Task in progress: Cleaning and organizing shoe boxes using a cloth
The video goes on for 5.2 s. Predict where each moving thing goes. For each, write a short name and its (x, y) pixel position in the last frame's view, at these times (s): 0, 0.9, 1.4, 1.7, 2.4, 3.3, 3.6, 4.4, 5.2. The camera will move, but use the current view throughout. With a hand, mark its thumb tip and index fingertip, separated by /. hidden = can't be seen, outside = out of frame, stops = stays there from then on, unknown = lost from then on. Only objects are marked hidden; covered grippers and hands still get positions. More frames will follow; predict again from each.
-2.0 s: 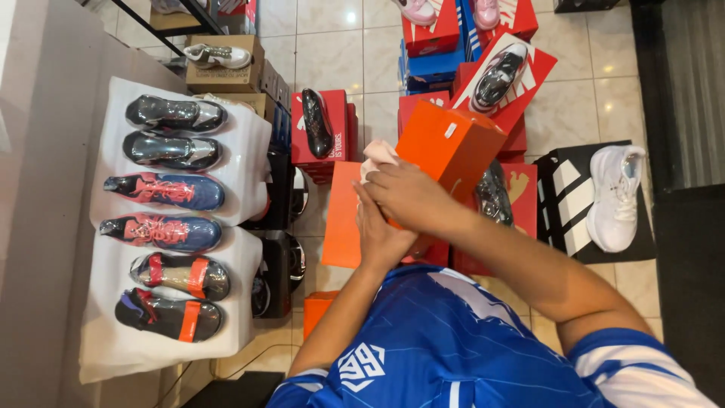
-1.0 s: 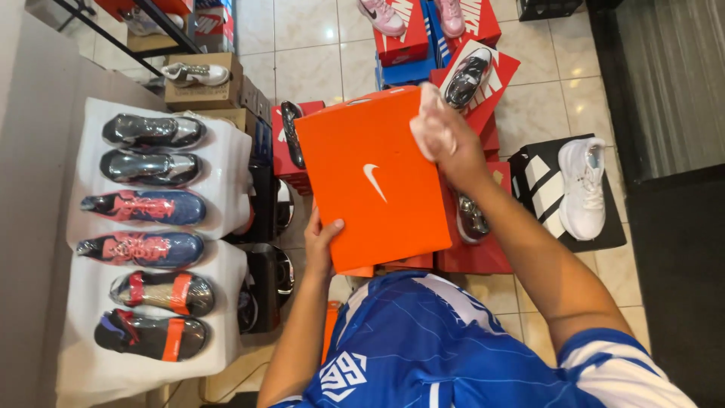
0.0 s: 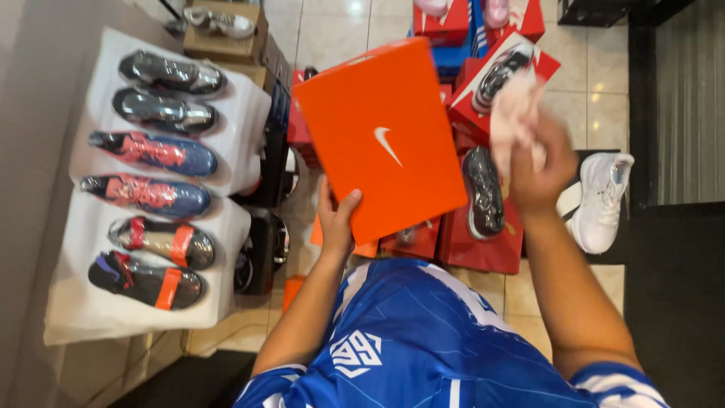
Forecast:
pale pink cloth: (515, 119) (465, 205) (450, 212) (463, 211) (486, 189) (415, 135) (413, 162) (430, 214) (459, 166)
small orange Nike shoe box: (383, 142) (395, 174) (398, 179) (402, 176) (380, 182) (380, 182) (380, 182) (380, 182) (423, 188)
plastic-wrapped pink child's shoe: (408, 235) (450, 178) (458, 165) (477, 166) (444, 132) (426, 177) (369, 130) (409, 187) (416, 192)
left hand: (361, 191)/(339, 168) (366, 190)/(355, 170) (368, 192)/(359, 185) (365, 185)/(352, 174) (415, 149)/(437, 141) (404, 176)/(407, 155) (354, 156)/(359, 133) (392, 186)/(394, 182) (373, 224)/(349, 216)
right hand: (516, 142)/(520, 127) (454, 188)/(456, 190) (443, 186)/(468, 181) (456, 184)/(470, 186) (488, 190)/(510, 152) (416, 149)/(428, 147) (418, 171)/(425, 167) (420, 205)/(423, 184) (463, 147)/(462, 140)

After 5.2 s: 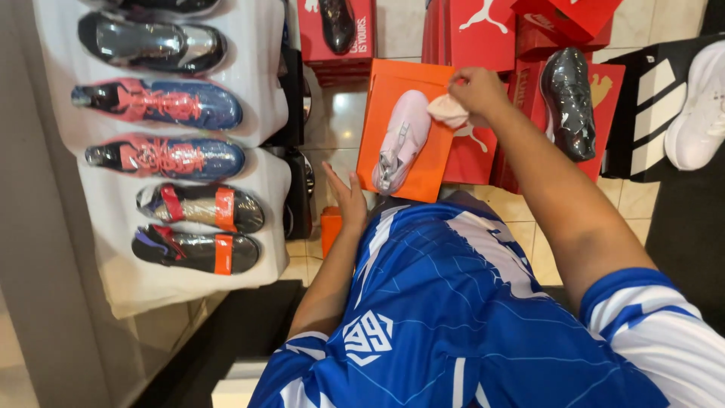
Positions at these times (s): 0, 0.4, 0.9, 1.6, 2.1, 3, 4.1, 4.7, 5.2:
pale pink cloth: (449, 112) (437, 92) (442, 122) (400, 226) (389, 220) (385, 229) (387, 229) (413, 237) (422, 95)
small orange Nike shoe box: (408, 134) (395, 127) (384, 161) (362, 245) (362, 236) (364, 243) (365, 243) (350, 228) (350, 228)
plastic-wrapped pink child's shoe: (401, 141) (388, 122) (382, 155) (373, 250) (370, 236) (367, 242) (369, 242) (351, 232) (351, 232)
left hand: (352, 173)/(327, 164) (361, 176)/(357, 173) (359, 212)/(357, 208) (359, 279)/(364, 268) (363, 266)/(364, 258) (362, 270)/(362, 266) (379, 269)/(373, 266) (377, 233)/(375, 231) (395, 163)/(378, 167)
right hand: (455, 90)/(454, 82) (427, 77)/(429, 71) (418, 114)/(414, 103) (391, 221)/(387, 210) (378, 214)/(375, 207) (378, 221)/(376, 212) (382, 222)/(379, 213) (407, 229)/(405, 228) (403, 138)/(396, 118)

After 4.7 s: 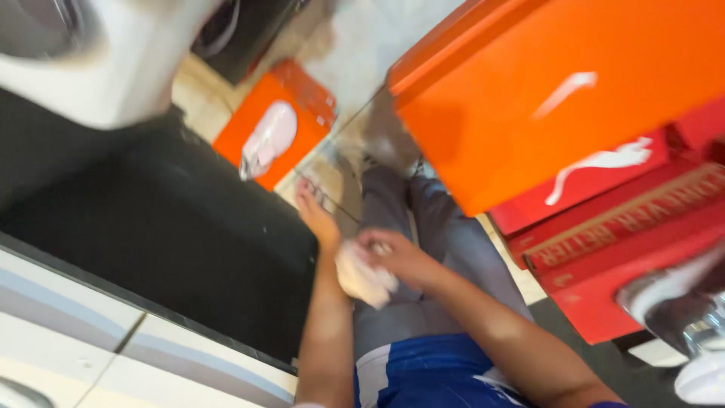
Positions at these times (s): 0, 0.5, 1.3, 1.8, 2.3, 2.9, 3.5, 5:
pale pink cloth: (364, 273) (649, 55) (527, 54) (493, 20) outside outside outside (441, 172)
left hand: (301, 188)/(300, 179) (452, 130)/(419, 105) (452, 125)/(409, 106) (453, 117)/(408, 102) (450, 108)/(401, 96) (442, 118)/(415, 97) (442, 136)/(405, 113) (420, 164)/(401, 142)
right hand: (365, 253)/(361, 242) (515, 98)/(551, 44) (492, 91)/(529, 34) (402, 68)/(430, 59) outside outside outside outside

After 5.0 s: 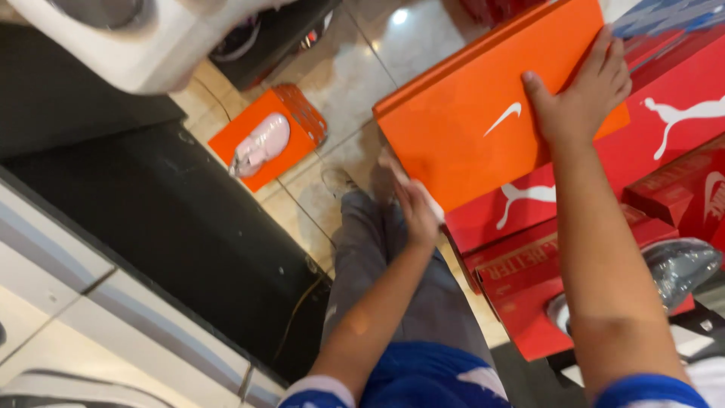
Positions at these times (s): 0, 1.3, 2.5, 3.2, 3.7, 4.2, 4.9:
pale pink cloth: (426, 198) (548, 212) (511, 243) (542, 247) (544, 298) (296, 222) (355, 264)
large orange Nike shoe box: (501, 113) (515, 177) (559, 226) (541, 209) (539, 199) (516, 149) (422, 179)
left hand: (410, 187)/(397, 168) (541, 241)/(559, 221) (504, 253)/(524, 239) (516, 259)/(561, 245) (525, 318)/(552, 329) (299, 211)/(290, 213) (352, 231)/(350, 217)
right hand: (526, 78)/(605, 32) (679, 290)/(649, 255) (682, 344)/(667, 298) (646, 326)/(650, 289) (669, 315)/(663, 277) (643, 197)/(638, 151) (496, 157)/(530, 123)

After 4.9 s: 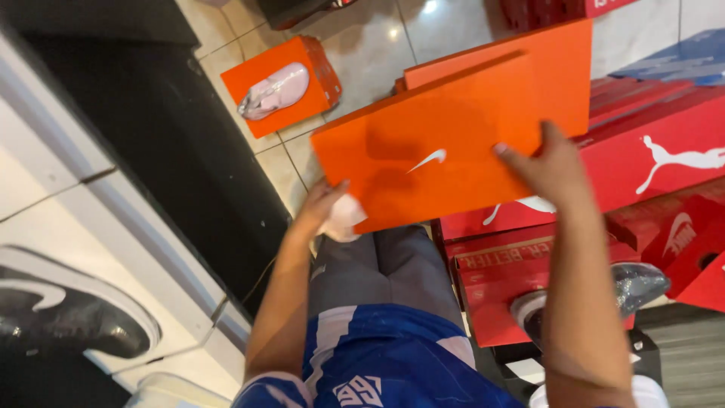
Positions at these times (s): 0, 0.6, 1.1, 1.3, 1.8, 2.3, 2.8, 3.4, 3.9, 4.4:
pale pink cloth: (342, 216) (282, 199) (290, 155) (295, 152) (298, 153) (345, 140) (501, 72) (483, 46) (545, 44) (537, 23)
large orange Nike shoe box: (428, 153) (326, 168) (326, 131) (329, 129) (332, 133) (333, 109) stops
left hand: (348, 184)/(350, 172) (284, 171)/(283, 184) (291, 136)/(291, 146) (293, 134)/(292, 138) (297, 133)/(286, 131) (324, 130)/(341, 131) (419, 62)/(396, 44) (424, 73)/(399, 52) (422, 70)/(400, 57) (422, 66)/(400, 52)
right hand: (503, 150)/(545, 128) (358, 164)/(379, 157) (363, 130)/(370, 122) (363, 127)/(373, 119) (364, 129)/(378, 121) (329, 154)/(344, 140) (457, 57)/(488, 37) (450, 59)/(460, 23) (504, 34)/(517, 11) (489, 4)/outside

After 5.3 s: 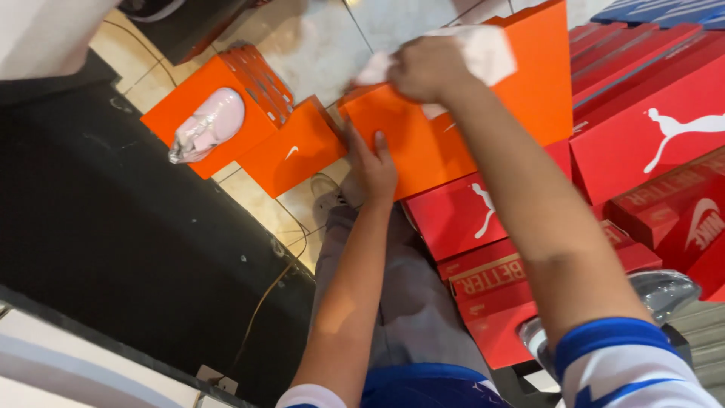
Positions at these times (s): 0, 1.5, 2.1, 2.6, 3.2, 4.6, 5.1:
pale pink cloth: (467, 57) (515, 158) (415, 210) (353, 144) (321, 112) (465, 247) (445, 270)
large orange Nike shoe box: (459, 108) (459, 108) (459, 108) (459, 108) (459, 108) (476, 185) (464, 178)
left hand: (380, 136)/(349, 121) (377, 136)/(344, 121) (382, 134)/(348, 119) (325, 174)/(327, 166) (330, 138)/(337, 131) (460, 262)/(490, 258) (433, 284)/(460, 288)
right hand: (400, 65)/(415, 70) (527, 148)/(519, 139) (423, 203)/(433, 195) (452, 129)/(450, 110) (473, 63)/(541, 38) (648, 272)/(625, 241) (637, 249)/(616, 223)

